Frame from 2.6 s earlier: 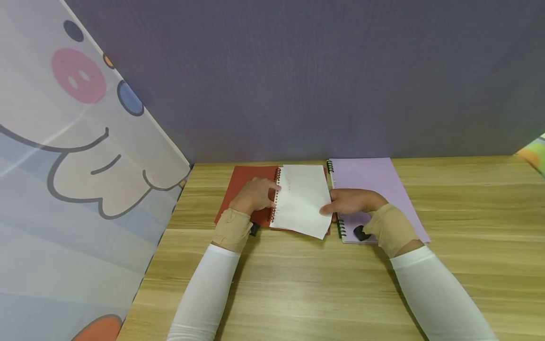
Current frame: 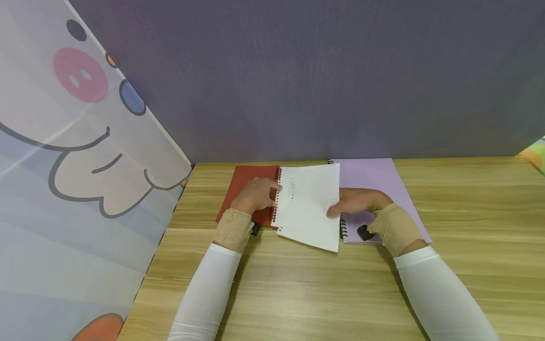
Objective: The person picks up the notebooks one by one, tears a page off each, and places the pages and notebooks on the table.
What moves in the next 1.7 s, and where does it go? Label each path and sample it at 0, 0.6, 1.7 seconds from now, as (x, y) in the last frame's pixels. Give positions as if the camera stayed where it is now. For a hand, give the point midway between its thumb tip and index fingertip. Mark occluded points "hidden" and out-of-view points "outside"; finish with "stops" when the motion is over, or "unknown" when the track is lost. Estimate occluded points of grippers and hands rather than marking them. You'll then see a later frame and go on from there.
white perforated sheet of paper: (313, 206) (308, 202) (304, 187)
right hand: (326, 212) (324, 208) (322, 187)

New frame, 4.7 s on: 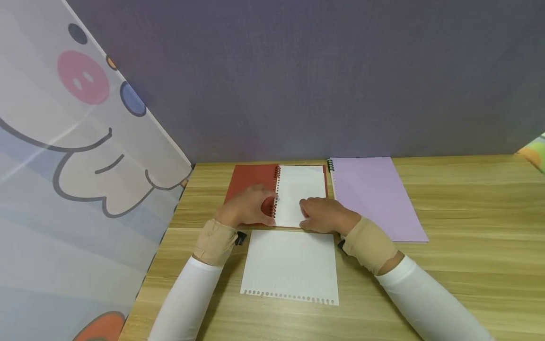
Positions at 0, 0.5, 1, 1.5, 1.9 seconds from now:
left hand: (275, 213) (273, 218) (273, 218) (253, 209) (238, 199)

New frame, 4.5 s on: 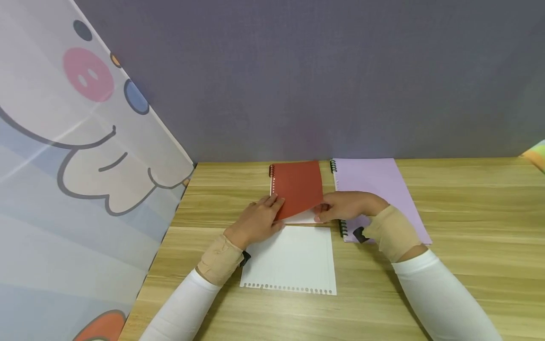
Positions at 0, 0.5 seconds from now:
right hand: (318, 221) (330, 219)

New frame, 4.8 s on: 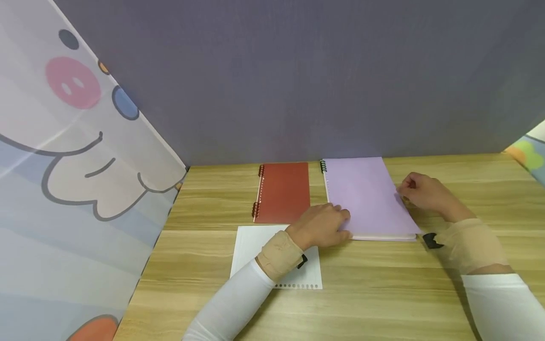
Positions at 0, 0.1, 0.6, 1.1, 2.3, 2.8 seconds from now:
left hand: (350, 235) (350, 234) (350, 233) (346, 228) (339, 197) (328, 167)
right hand: (406, 191) (406, 192) (406, 188) (405, 176) (379, 167) (350, 190)

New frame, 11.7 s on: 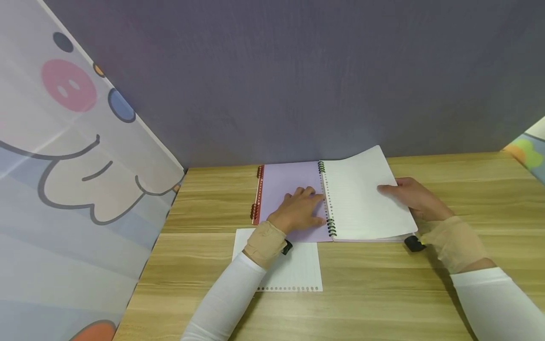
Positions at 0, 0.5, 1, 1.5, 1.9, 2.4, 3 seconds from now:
left hand: (326, 211) (327, 211) (327, 209) (327, 204) (326, 199) (323, 190) unknown

